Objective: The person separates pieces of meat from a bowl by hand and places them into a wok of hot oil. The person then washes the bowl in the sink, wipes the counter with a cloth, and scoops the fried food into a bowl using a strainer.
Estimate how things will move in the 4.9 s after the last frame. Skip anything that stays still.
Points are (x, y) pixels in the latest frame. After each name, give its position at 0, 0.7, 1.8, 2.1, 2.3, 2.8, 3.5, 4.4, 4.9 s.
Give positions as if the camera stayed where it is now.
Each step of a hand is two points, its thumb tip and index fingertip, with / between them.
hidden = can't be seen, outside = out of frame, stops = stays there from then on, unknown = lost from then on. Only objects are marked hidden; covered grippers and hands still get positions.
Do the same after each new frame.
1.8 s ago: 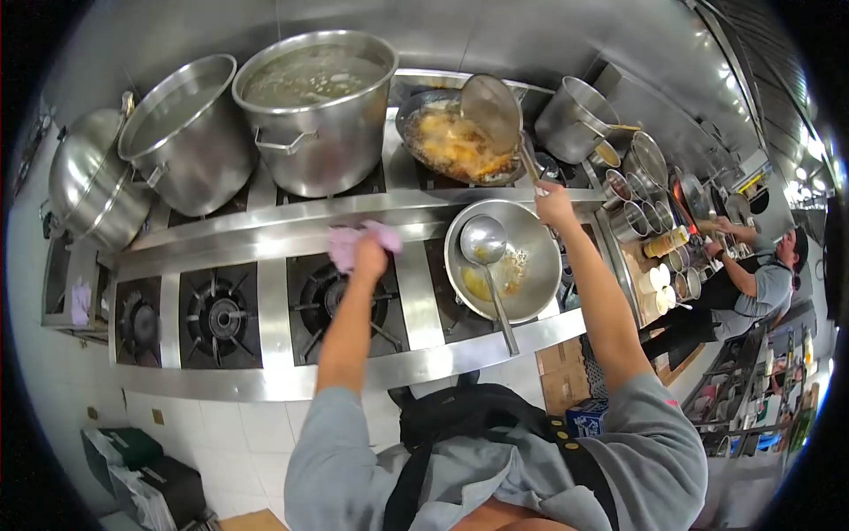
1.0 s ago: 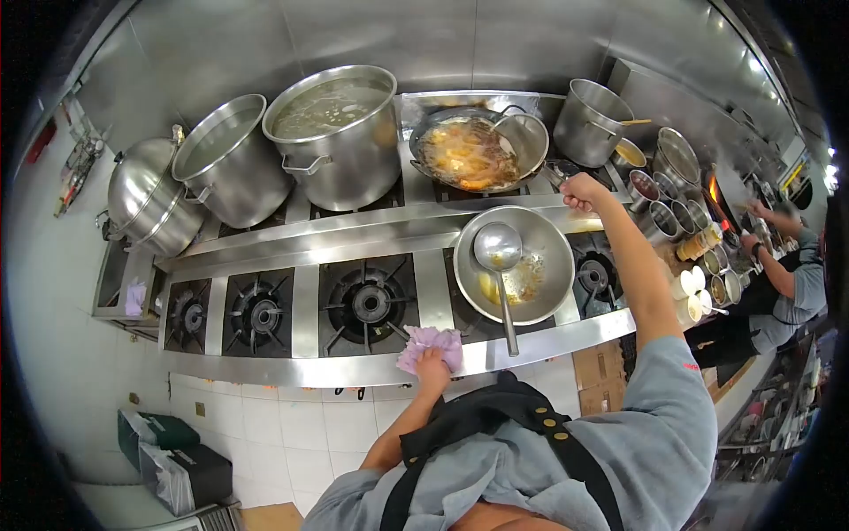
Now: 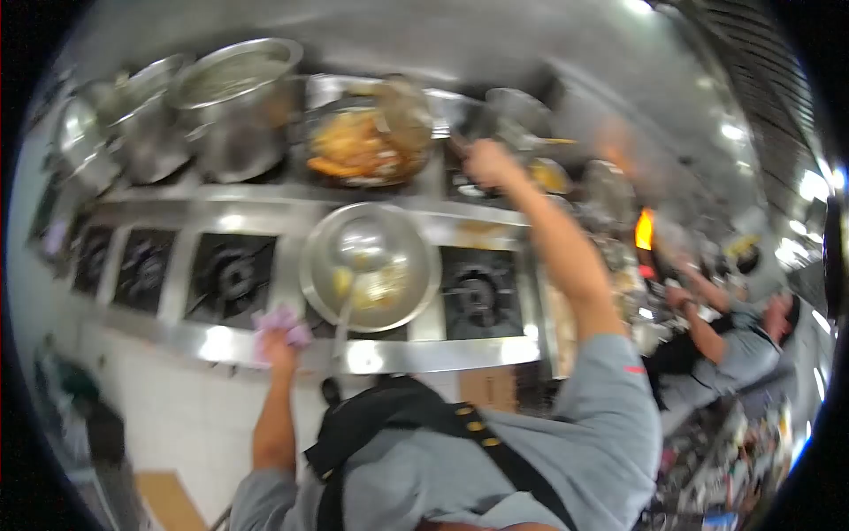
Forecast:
long-handled mesh strainer: (405, 113) (385, 117) (369, 155) (383, 162) (387, 159) (398, 152) (412, 142) (377, 112) (380, 128)
steel colander bowl: hidden hidden hidden hidden outside outside outside (247, 292) (309, 259)
left hand: (296, 340)/(289, 324) (287, 350)/(281, 331) (279, 365)/(265, 343) (321, 459)/(320, 456) outside outside outside (249, 341)/(247, 328) (291, 300)/(290, 292)
right hand: (469, 166)/(477, 169) (427, 192)/(429, 187) (430, 201)/(426, 206) (451, 200)/(454, 207) (406, 205)/(402, 211) (335, 235)/(339, 238) (457, 176)/(457, 183) (457, 190)/(454, 171) (484, 180)/(475, 165)

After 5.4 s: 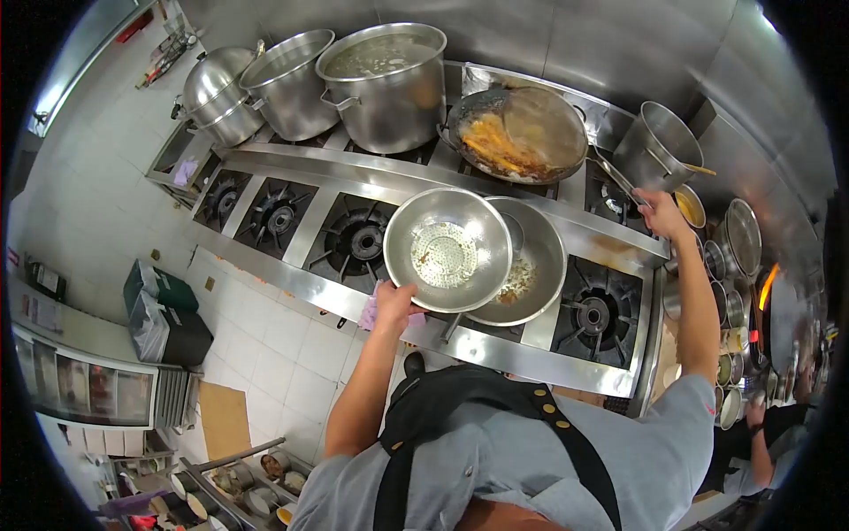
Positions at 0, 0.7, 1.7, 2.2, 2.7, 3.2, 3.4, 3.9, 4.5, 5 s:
long-handled mesh strainer: (545, 129) (525, 120) (517, 136) (532, 127) (524, 118) (534, 128) (529, 133) (527, 152) (509, 133) (495, 137)
steel colander bowl: (447, 250) (445, 248) (449, 234) (466, 201) (493, 184) (485, 231) (476, 254) (467, 256) (465, 229) (441, 214)
fried dough stick: hidden hidden (489, 132) (503, 123) (485, 165) (488, 224) (481, 245) (472, 247) (468, 224) (447, 210)
pair of fried dough sticks: (496, 149) (496, 149) (496, 149) (496, 149) (496, 149) (496, 149) (496, 149) (496, 149) (483, 147) (470, 137)
left hand: (416, 285)/(415, 279) (414, 282)/(413, 275) (421, 261)/(423, 256) (429, 213)/(431, 215) (462, 175)/(459, 176) (449, 245)/(447, 244) (438, 274)/(439, 274) (431, 282)/(432, 276) (432, 249)/(432, 249) (408, 231)/(408, 233)
right hand: (641, 209)/(634, 192) (596, 209)/(596, 193) (570, 195)/(576, 204) (579, 204)/(578, 212) (611, 247)/(606, 228) (625, 215)/(621, 196) (615, 214)/(611, 202) (588, 209)/(595, 215) (565, 212)/(564, 205) (560, 207)/(555, 205)

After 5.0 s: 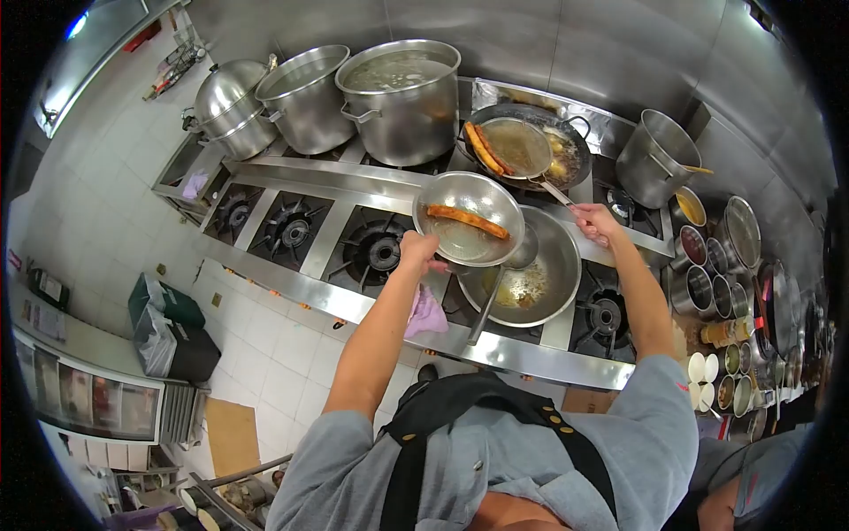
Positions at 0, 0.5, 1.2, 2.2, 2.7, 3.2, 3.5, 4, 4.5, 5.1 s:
long-handled mesh strainer: (513, 147) (545, 135) (546, 142) hidden hidden hidden (539, 123) (587, 146) (557, 145) (521, 121)
steel colander bowl: (468, 219) (491, 214) (496, 220) (369, 510) outside outside hidden hidden hidden hidden
fried dough stick: (468, 218) (488, 212) (503, 215) (354, 511) outside hidden hidden hidden hidden hidden
pair of fried dough sticks: (486, 149) (514, 134) (491, 225) (371, 518) outside outside hidden hidden hidden hidden
bunch of raw white dough sticks: hidden hidden hidden outside outside hidden hidden hidden outside (335, 352)
left hand: (435, 237)/(434, 239) (454, 226)/(450, 229) (462, 239)/(461, 241) outside outside outside outside outside outside (339, 362)/(346, 335)
right hand: (576, 210)/(570, 209) (598, 208)/(593, 205) (608, 248)/(604, 234) (471, 252)/(454, 229) (386, 359)/(361, 344) (518, 215)/(503, 186) (593, 197)/(587, 176) (610, 203)/(607, 195) (588, 193)/(581, 186) (581, 224)/(580, 199)

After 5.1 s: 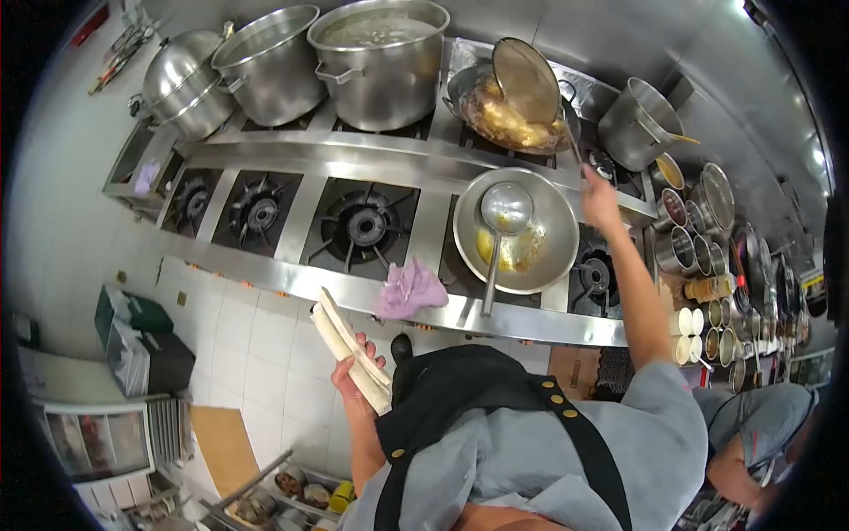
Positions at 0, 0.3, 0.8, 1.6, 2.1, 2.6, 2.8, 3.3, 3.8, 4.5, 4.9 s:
long-handled mesh strainer: (527, 82) (497, 97) (499, 102) (500, 101) (546, 63) (549, 93) (533, 91) (528, 70) (560, 103) (516, 78) (497, 81)
bunch of raw white dough sticks: (352, 352) (314, 304) (313, 325) (320, 313) (316, 315) (315, 316) (316, 320) (324, 316) (325, 313) (330, 309) (331, 305)
left hand: (352, 360)/(351, 326) (318, 318)/(327, 288) (314, 336)/(321, 305) (320, 322)/(326, 290) (315, 326)/(320, 294) (316, 327)/(322, 295) (317, 332)/(322, 298) (325, 327)/(331, 294) (326, 323)/(333, 293) (331, 319)/(339, 291) (334, 314)/(344, 288)
right hand: (589, 188)/(586, 163) (545, 201)/(545, 180) (534, 172)/(531, 162) (537, 174)/(533, 165) (587, 155)/(589, 133) (574, 169)/(573, 153) (561, 165)/(561, 150) (556, 162)/(560, 146) (596, 183)/(593, 168) (564, 172)/(564, 153) (537, 175)/(539, 158)

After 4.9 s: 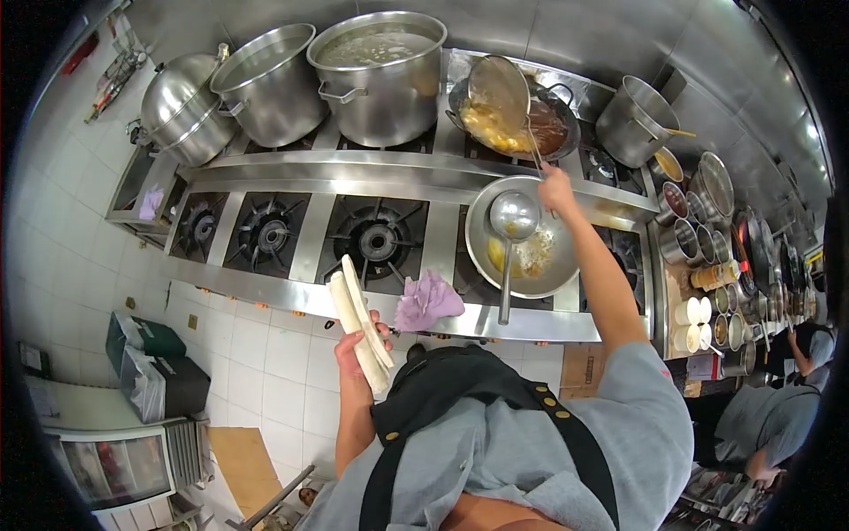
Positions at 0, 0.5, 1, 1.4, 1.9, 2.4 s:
long-handled mesh strainer: (499, 93) (522, 85) (526, 78) (522, 93) (536, 75) (520, 87)
right hand: (544, 184)/(543, 166) (565, 176)/(565, 157) (588, 154)/(581, 137) (570, 153)/(568, 144) (598, 162)/(594, 139) (533, 172)/(540, 161)

